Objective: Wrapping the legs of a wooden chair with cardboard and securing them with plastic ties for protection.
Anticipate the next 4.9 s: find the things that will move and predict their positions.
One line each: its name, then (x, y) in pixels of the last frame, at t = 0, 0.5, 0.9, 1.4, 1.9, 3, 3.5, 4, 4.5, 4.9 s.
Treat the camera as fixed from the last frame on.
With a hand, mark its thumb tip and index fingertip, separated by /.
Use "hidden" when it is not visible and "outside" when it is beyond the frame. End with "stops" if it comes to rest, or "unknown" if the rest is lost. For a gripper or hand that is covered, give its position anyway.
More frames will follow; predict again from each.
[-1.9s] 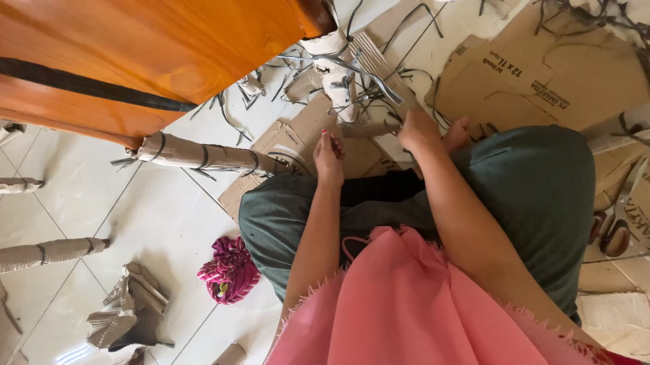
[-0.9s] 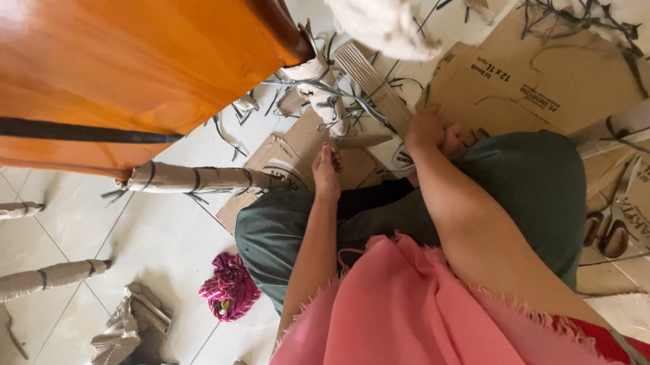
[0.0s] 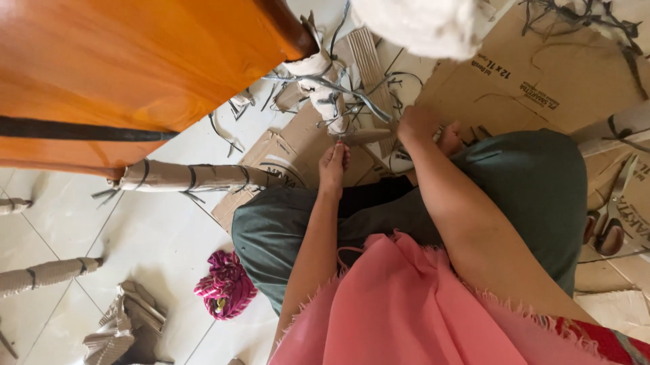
short dark plastic tie: (340, 141) (339, 143) (346, 144) (345, 144) (344, 144) (351, 140) (350, 138) (349, 130) stops
left hand: (340, 143)/(349, 152) (341, 145)/(349, 151) (349, 149)/(356, 154) (353, 169)/(361, 158) (355, 153)/(334, 145) (362, 142)/(348, 130) (358, 142)/(345, 135) (359, 142)/(345, 137) (354, 139)/(321, 121) (356, 142)/(340, 138)
right hand: (410, 124)/(410, 128) (409, 126)/(410, 122) (425, 100)/(429, 99) (413, 97)/(410, 99) (411, 90)/(414, 78) (368, 130)/(389, 133) (374, 131)/(384, 123) (361, 121)/(355, 116) (351, 118)/(357, 126) (350, 119)/(349, 113)

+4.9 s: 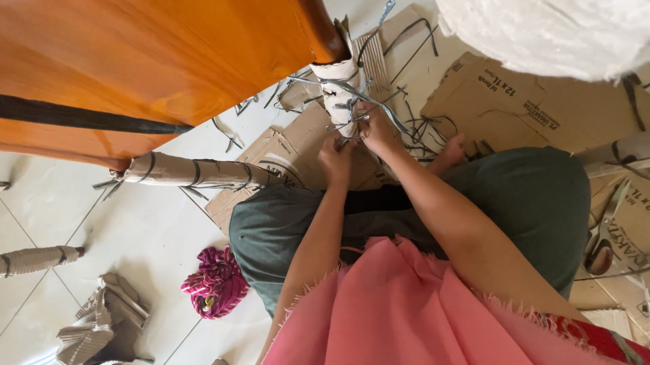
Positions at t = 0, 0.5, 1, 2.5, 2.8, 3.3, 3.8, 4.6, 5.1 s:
short dark plastic tie: (349, 132) (353, 132) (354, 136) (360, 139) (361, 141) (356, 138) (358, 136) (358, 138) (364, 143)
left hand: (358, 142)/(342, 136) (348, 141)/(343, 136) (350, 141)/(347, 141) (357, 147)/(364, 145) (361, 148)/(363, 143) (360, 148)/(357, 144) (356, 146)/(355, 141) (356, 149)/(364, 146) (359, 150)/(363, 146)
right hand: (355, 118)/(354, 112) (362, 126)/(363, 125) (362, 135)/(354, 132) (377, 147)/(369, 145) (367, 147)/(369, 132) (361, 140)/(365, 141) (369, 136)/(366, 136) (362, 137)/(364, 131) (370, 138)/(374, 141)

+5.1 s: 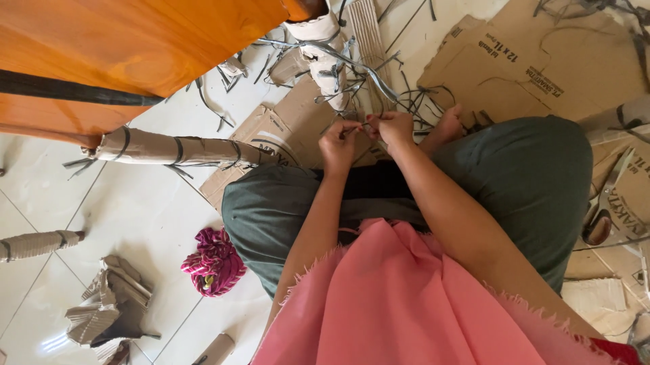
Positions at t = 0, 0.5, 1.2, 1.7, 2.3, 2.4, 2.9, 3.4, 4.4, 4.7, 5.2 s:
left hand: (356, 128)/(360, 125) (359, 129)/(363, 125) (357, 129)/(359, 126) (335, 130)/(329, 127) (331, 124)/(332, 120) (337, 124)/(340, 120) (352, 125)/(349, 123) (355, 121)/(352, 121) (353, 119)/(354, 123) (353, 122)/(353, 128) (352, 126)/(353, 133)
right hand: (367, 115)/(372, 119) (362, 112)/(361, 118) (370, 113)/(368, 126) (391, 96)/(387, 98) (369, 105)/(372, 113) (362, 127)/(369, 125) (366, 117)/(364, 114) (368, 139)/(364, 136) (364, 124)/(365, 119) (361, 123)/(361, 121) (361, 120)/(360, 120)

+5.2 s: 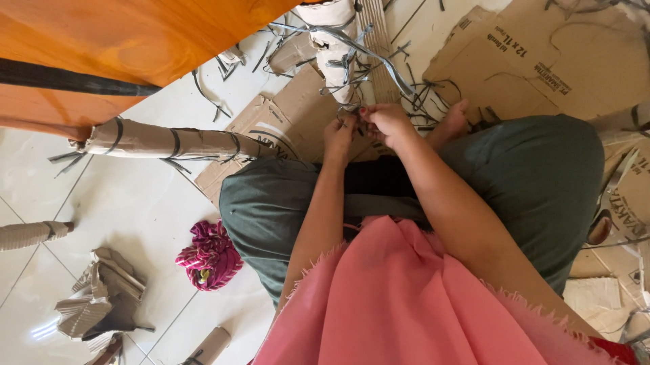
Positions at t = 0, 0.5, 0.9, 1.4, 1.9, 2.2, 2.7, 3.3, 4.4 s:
orange wooden chair with cardboard wrapping: (140, 47) (140, 47) (140, 47) (140, 47) outside outside outside outside outside
short dark plastic tie: (354, 111) (354, 111) (352, 108) (346, 98) (362, 78) (362, 78) (362, 78) (362, 78) hidden
left hand: (352, 119)/(354, 126) (355, 118)/(354, 115) (338, 114)/(339, 115) (333, 119)/(326, 106) (254, 132)/(198, 153) (250, 132)/(222, 123) (221, 123)/(198, 116) (191, 107)/(170, 97) (250, 165)/(203, 160)
right hand: (362, 113)/(361, 112) (359, 120)/(361, 115) (373, 104)/(367, 103) (363, 95)/(366, 76) (319, 103)/(342, 86) (328, 85)/(342, 69) (308, 111)/(327, 94) (231, 144)/(293, 139) (284, 149)/(291, 126)

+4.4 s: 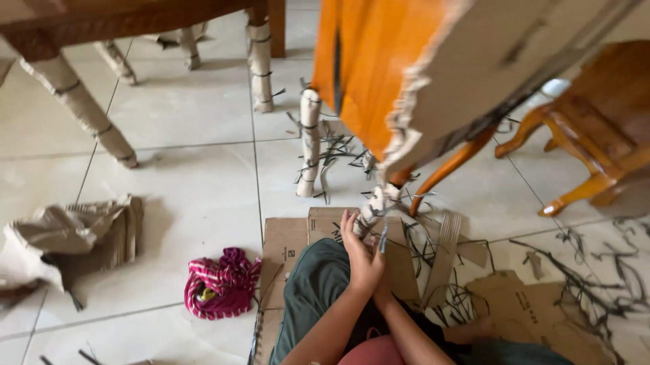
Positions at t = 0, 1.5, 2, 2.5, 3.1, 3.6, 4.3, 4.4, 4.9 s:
orange wooden chair with cardboard wrapping: (416, 91) (400, 140) (404, 142) (395, 144) (318, 117) stops
left hand: (373, 237)/(356, 212) (364, 230)/(364, 231) (349, 223)/(346, 225) (345, 217)/(332, 207) (440, 325)/(449, 301) (446, 337)/(465, 327) (506, 298)/(517, 293) (506, 300)/(520, 293) (498, 307)/(509, 311)
right hand: (367, 247)/(376, 238) (442, 198)/(442, 206) (443, 223)/(439, 231) (427, 243)/(440, 238) (482, 345)/(475, 328) (485, 353)/(483, 347) (523, 259)/(531, 257) (540, 261)/(561, 262) (553, 261)/(547, 266)

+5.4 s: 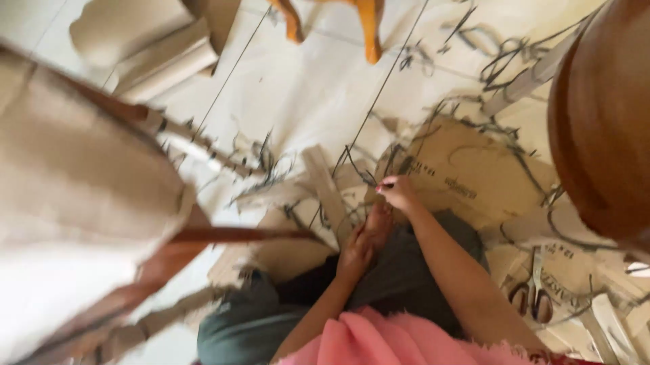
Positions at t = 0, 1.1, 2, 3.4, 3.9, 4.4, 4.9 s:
long black plastic tie: (374, 180) (377, 199) (375, 193) hidden hidden hidden hidden
left hand: (371, 244)/(372, 230) (367, 280)/(374, 274) (372, 284)/(386, 278) outside outside outside outside
right hand: (378, 188)/(381, 185) (378, 206)/(388, 183) (472, 333)/(478, 312) outside outside outside outside

